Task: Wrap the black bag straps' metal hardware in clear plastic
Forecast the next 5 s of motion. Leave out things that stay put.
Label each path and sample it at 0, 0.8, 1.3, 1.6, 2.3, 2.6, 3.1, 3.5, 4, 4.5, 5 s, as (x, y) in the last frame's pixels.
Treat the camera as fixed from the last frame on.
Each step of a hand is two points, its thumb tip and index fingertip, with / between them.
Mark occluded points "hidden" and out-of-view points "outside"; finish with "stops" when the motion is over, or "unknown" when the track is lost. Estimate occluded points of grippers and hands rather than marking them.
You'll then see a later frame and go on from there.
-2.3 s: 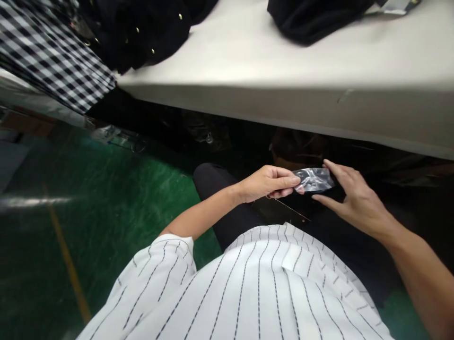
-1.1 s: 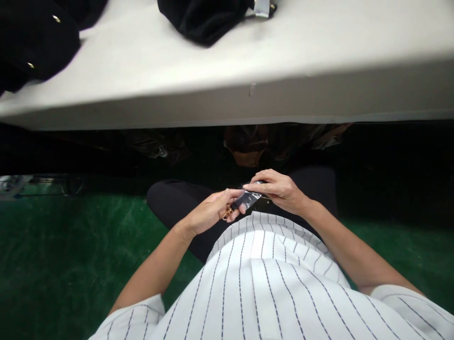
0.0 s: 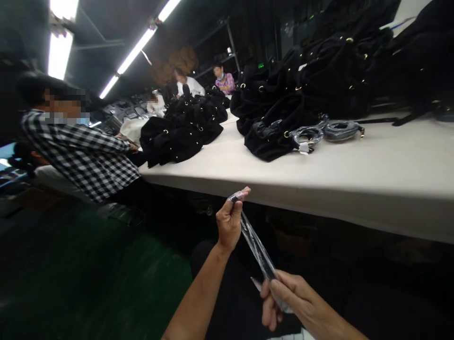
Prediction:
black bag strap in clear plastic sleeve: (255, 246) (279, 239) (285, 240) (283, 234) (271, 257) (279, 246) (269, 228) (259, 231) (274, 240) (287, 248) (280, 258)
left hand: (241, 201)/(246, 194) (261, 231)/(270, 233) (278, 269)/(274, 274) (272, 255)/(266, 258) (258, 262)/(282, 292) (264, 239)/(284, 258) (256, 222)/(266, 218) (249, 208)/(255, 200) (266, 238)/(274, 226) (283, 264)/(288, 268) (265, 251)/(275, 289)
right hand: (269, 275)/(263, 293) (307, 246)/(302, 278) (305, 212)/(301, 230) (310, 214)/(313, 225) (287, 223)/(283, 229) (292, 260)/(290, 234) (281, 244)/(268, 242) (276, 263)/(267, 270) (305, 255)/(293, 269) (301, 236)/(304, 247) (301, 235)/(312, 263)

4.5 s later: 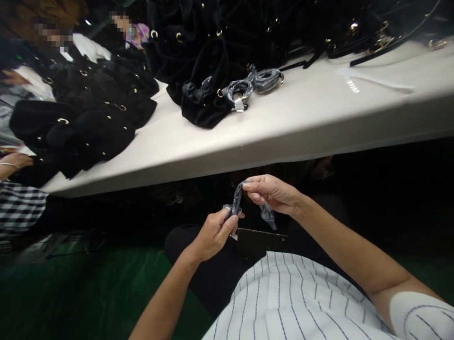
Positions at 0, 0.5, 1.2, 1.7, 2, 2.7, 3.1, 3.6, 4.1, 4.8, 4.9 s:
black bag strap in clear plastic sleeve: (236, 202) (228, 213) (206, 184) (229, 191) (245, 203) (242, 209) (221, 175) (215, 165) (252, 206) (217, 169) (216, 170)
left hand: (236, 216)/(243, 218) (214, 213)/(227, 240) (199, 179)/(205, 163) (228, 199)/(234, 188) (244, 226)/(253, 228) (242, 225)/(254, 230) unknown
right hand: (243, 187)/(248, 195) (243, 186)/(256, 205) (233, 203)/(229, 207) (249, 190)/(244, 210) (252, 164)/(255, 171) (255, 166)/(260, 176) (240, 184)/(226, 170) (249, 194)/(234, 187) (275, 151)/(259, 142) (239, 201)/(241, 176) (245, 198)/(239, 192)

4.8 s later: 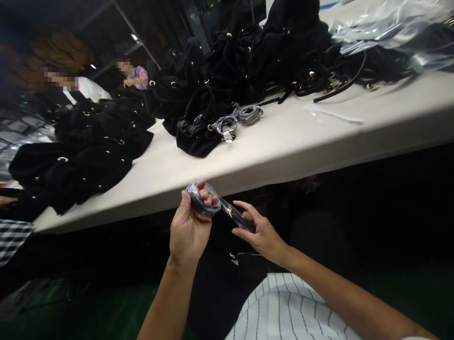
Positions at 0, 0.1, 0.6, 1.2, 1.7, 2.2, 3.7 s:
black bag strap in clear plastic sleeve: (209, 201) (209, 201) (220, 211) (255, 241) (252, 260) (226, 231) (242, 234)
left hand: (184, 193)/(202, 183) (189, 192)/(204, 182) (220, 205)/(225, 199) (266, 255)/(257, 255) (246, 255)/(264, 265) (214, 221)/(226, 216) (240, 230)/(244, 226)
right hand: (233, 230)/(233, 204) (238, 226)/(233, 220) (245, 236)/(240, 248) (259, 206)/(255, 216) (256, 225)/(258, 231) (253, 251)/(247, 243) (257, 256)/(253, 253)

